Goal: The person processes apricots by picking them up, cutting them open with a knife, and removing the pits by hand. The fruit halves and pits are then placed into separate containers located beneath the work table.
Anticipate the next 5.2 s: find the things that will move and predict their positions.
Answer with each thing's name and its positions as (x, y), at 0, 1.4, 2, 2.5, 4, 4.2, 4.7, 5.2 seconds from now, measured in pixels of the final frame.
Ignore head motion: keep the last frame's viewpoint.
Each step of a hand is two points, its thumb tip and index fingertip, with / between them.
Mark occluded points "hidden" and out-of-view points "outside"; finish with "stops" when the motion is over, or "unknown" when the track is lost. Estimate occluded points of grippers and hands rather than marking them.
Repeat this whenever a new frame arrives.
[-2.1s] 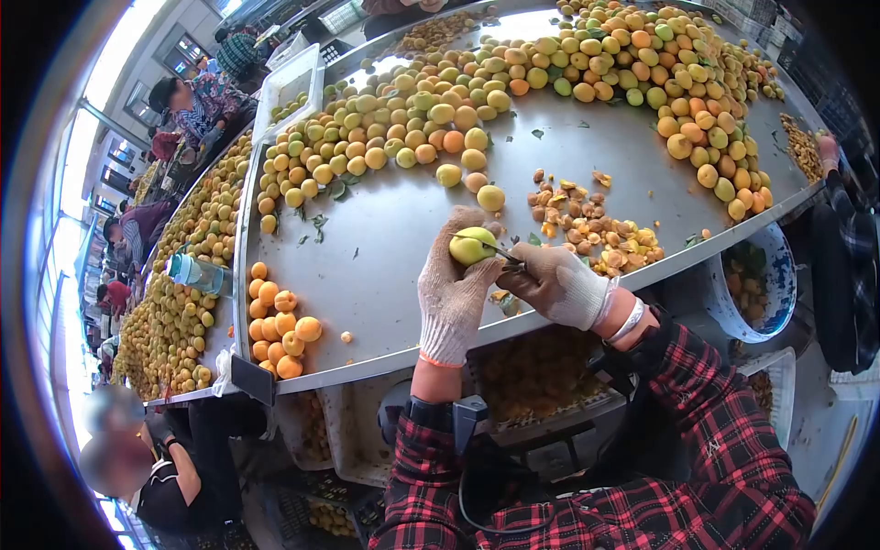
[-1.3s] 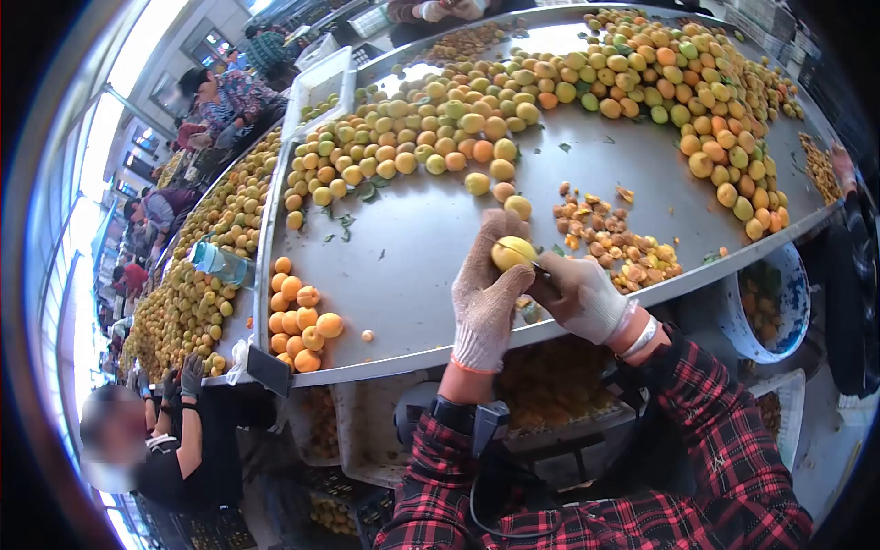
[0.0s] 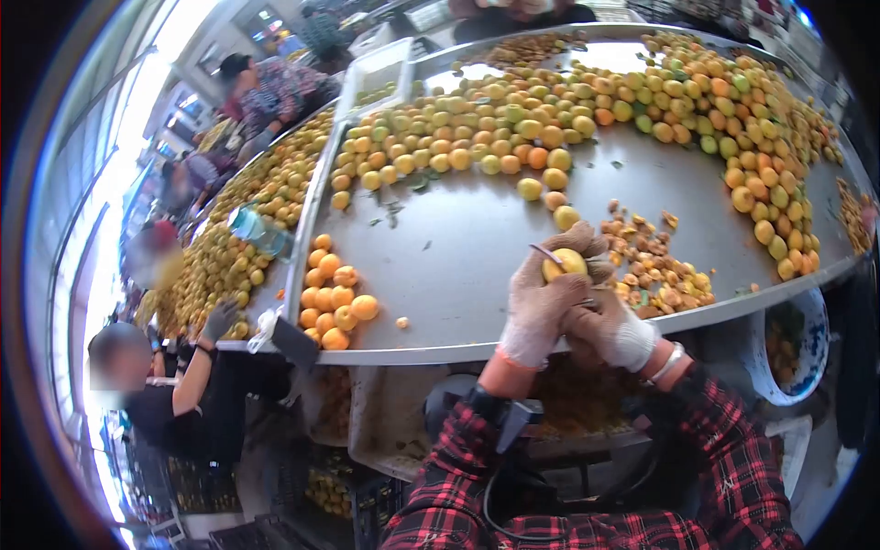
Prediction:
curved knife: (555, 261) (594, 231) (588, 233) (601, 215) (568, 258) (577, 264) (604, 258) (602, 256)
yellow-green apricot: (565, 267) hidden hidden (528, 271) (538, 248) (543, 258) (558, 256) (584, 299)
left hand: (580, 276)/(580, 234) (583, 269)/(552, 212) (548, 257)/(523, 216) (486, 237)/(531, 220) (535, 252)/(521, 219) (522, 245)/(524, 221) (550, 247)/(555, 223) (561, 254)/(560, 221)
right hand: (562, 313)/(559, 326) (581, 254)/(563, 267) (567, 251)/(559, 259) (580, 268)/(569, 274) (558, 295)/(543, 293) (569, 302)/(568, 310) (591, 282)/(578, 280) (584, 285)/(569, 273)

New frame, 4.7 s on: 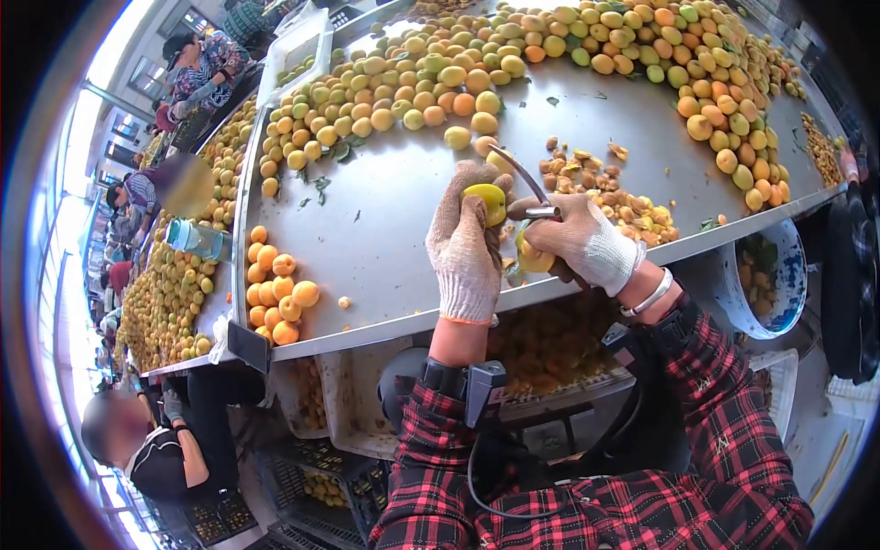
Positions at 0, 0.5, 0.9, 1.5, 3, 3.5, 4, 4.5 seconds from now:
curved knife: (539, 199) (536, 197) (579, 158) (545, 176) (593, 194) (613, 135) (541, 193) (509, 218)
yellow-green apricot: (484, 205) (523, 250) (455, 219) (505, 211) (563, 307) (528, 225) (509, 214) (481, 211)
left hand: (474, 196)/(477, 168) (491, 202)/(483, 164) (437, 209)/(447, 184) (500, 207)/(518, 195) (577, 287)/(570, 258) (513, 210)/(531, 194) (495, 217)/(489, 177) (463, 206)/(471, 174)
right hand: (526, 230)/(513, 229) (518, 234)/(502, 222) (553, 183)/(536, 165) (524, 197)/(513, 177) (550, 250)/(536, 242) (591, 139)/(576, 140) (509, 216)/(511, 220) (492, 231)/(497, 208)

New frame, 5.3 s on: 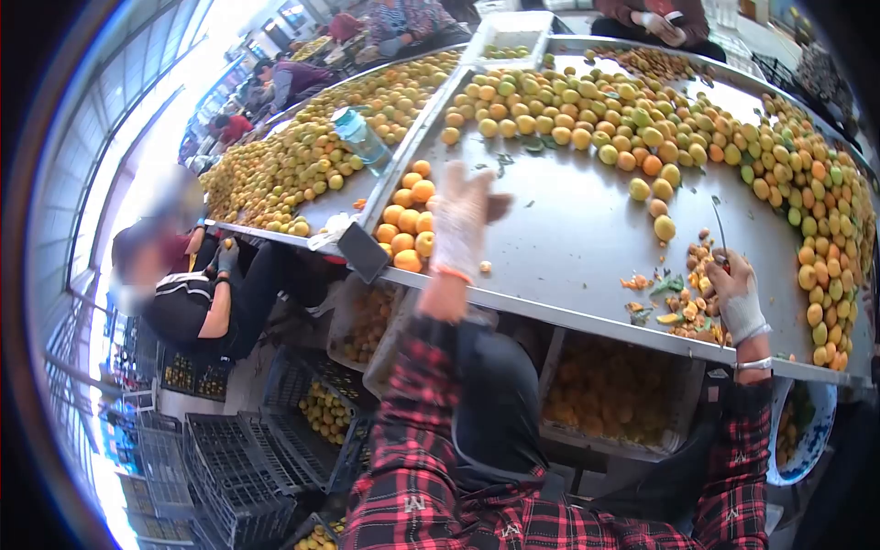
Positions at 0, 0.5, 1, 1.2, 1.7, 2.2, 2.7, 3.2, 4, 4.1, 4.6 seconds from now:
curved knife: (725, 247) (700, 243) (696, 255) (699, 257) (691, 262) (691, 269) (691, 269) (691, 271) (685, 274) (684, 273) (691, 265)
left hand: (480, 173)/(481, 169) (479, 235)/(487, 232) (557, 281)/(562, 273) (555, 276)/(562, 273) (553, 274)/(559, 267) (553, 273)/(558, 266) (553, 271)/(557, 266) (553, 271)/(559, 267) (556, 272)/(562, 269) (557, 272)/(562, 269) (372, 173)/(384, 178)
right hand: (710, 261)/(711, 253) (700, 254)/(690, 251) (697, 269)/(688, 272) (698, 275)/(690, 270) (698, 282)/(689, 268) (696, 286)/(689, 271) (696, 287)/(689, 272) (694, 288)/(688, 272) (689, 291)/(684, 276) (688, 293)/(682, 279) (690, 284)/(689, 266)

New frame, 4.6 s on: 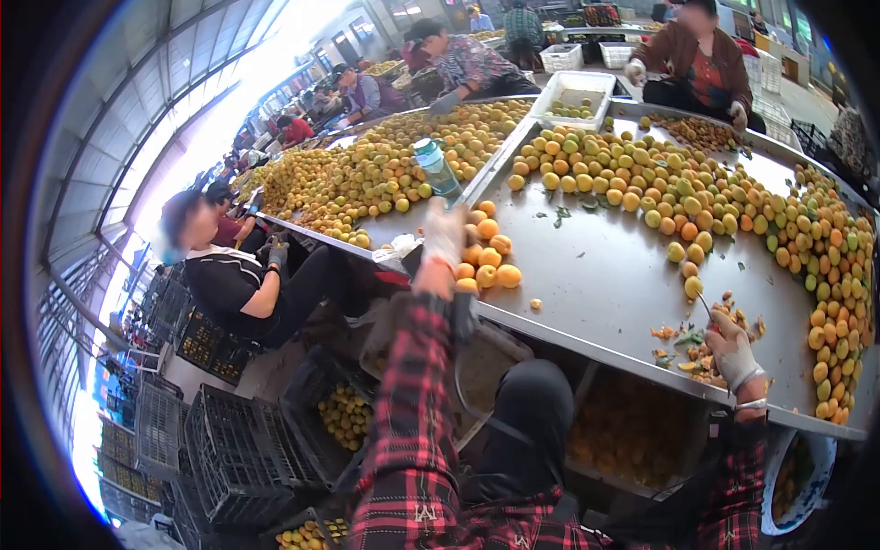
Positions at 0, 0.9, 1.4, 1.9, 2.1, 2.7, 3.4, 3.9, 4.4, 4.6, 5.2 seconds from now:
curved knife: (711, 318) (692, 329) (699, 326) stops
left hand: (460, 204)/(468, 210) (584, 320)/(585, 320) (504, 192)/(499, 193) (572, 304)/(569, 288) (595, 332)/(587, 316) (594, 329)/(589, 318) (503, 157)/(503, 166) (596, 314)/(585, 299) (489, 152)/(473, 150) (487, 153)/(467, 149) (465, 155)/(443, 149)
right hand: (708, 333)/(709, 319) (695, 337)/(694, 352) (703, 334)/(699, 347) (700, 336)/(694, 347) (701, 340)/(695, 350) stops

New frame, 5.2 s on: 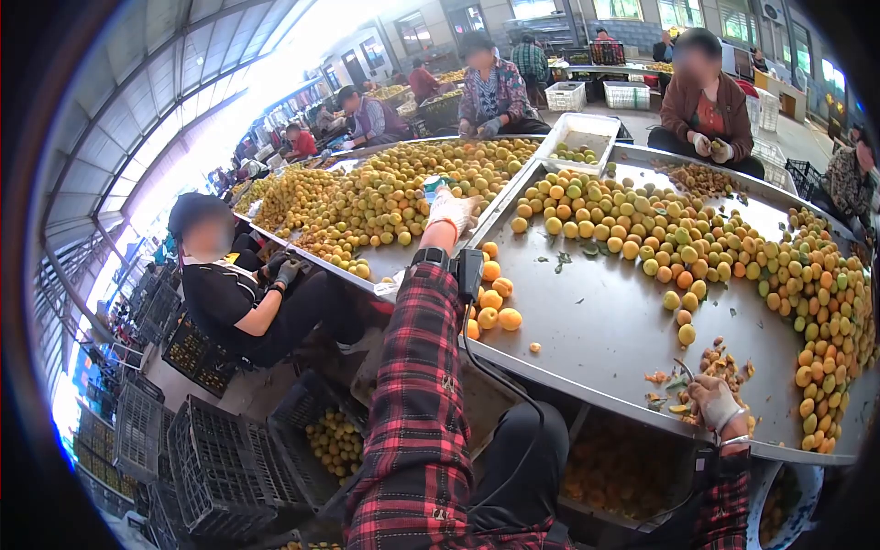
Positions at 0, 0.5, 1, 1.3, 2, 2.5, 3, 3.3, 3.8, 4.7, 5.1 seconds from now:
curved knife: (692, 378) (691, 378) (691, 379) (693, 379) (695, 378) (698, 376) (709, 367) (728, 353) (744, 352) (714, 362) (703, 363)
yellow-orange apricot: (686, 334) (686, 334) (686, 334) (686, 334) (686, 334) (686, 334) (686, 334) (686, 334) (693, 334) (686, 353) (687, 355)
left hand: (479, 200)/(456, 191) (479, 207)/(462, 204) (574, 328)/(559, 305) (595, 359)/(585, 332) (598, 372)/(588, 346) (598, 372)/(589, 349) (598, 372)/(590, 354) (603, 356)/(597, 344) (682, 342)/(691, 319) (687, 363)/(696, 341) (691, 359)/(696, 342)
right hand: (694, 385)/(689, 398) (693, 384)/(687, 397) (694, 386)/(689, 399) (695, 386)/(690, 397) (698, 385)/(693, 396) (701, 383)/(694, 393) (708, 379)/(704, 386) (725, 366)/(717, 371) (744, 361)/(734, 363) (714, 372)/(707, 381) (702, 376)/(698, 383)

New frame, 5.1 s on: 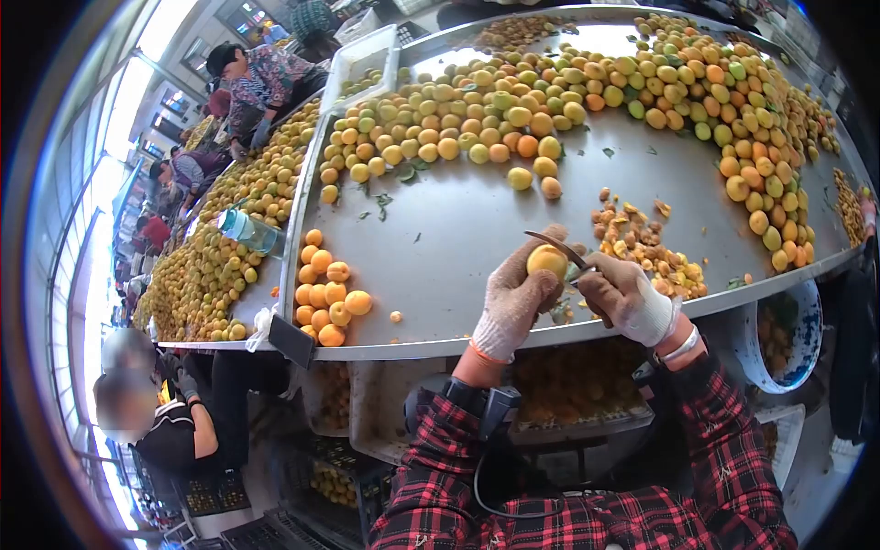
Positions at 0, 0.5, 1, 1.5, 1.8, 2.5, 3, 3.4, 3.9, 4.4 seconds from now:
curved knife: (577, 260) (557, 261) (563, 251) (568, 266) (571, 268) (566, 271) (554, 263) (600, 251) (600, 260) (562, 277)
yellow-orange apricot: (546, 263) (552, 276) (558, 259) (553, 260) (552, 256) (550, 261) (557, 266) (532, 249) (554, 265) (563, 284)
left hand: (551, 269)/(555, 233) (555, 280)/(562, 248) (562, 258)/(575, 250) (558, 266)/(553, 230) (565, 264)/(568, 241) (558, 269)/(553, 232) (570, 271)/(558, 232) (547, 257)/(528, 213) (540, 258)/(545, 219) (542, 255)/(569, 241)
right hand: (583, 279)/(584, 288) (574, 292)/(574, 301) (570, 284)/(572, 278) (566, 295)/(567, 281) (570, 291)/(572, 279) (567, 297)/(576, 283) (559, 298)/(564, 300) (584, 277)/(581, 285) (604, 284)/(590, 291) (570, 297)/(569, 277)

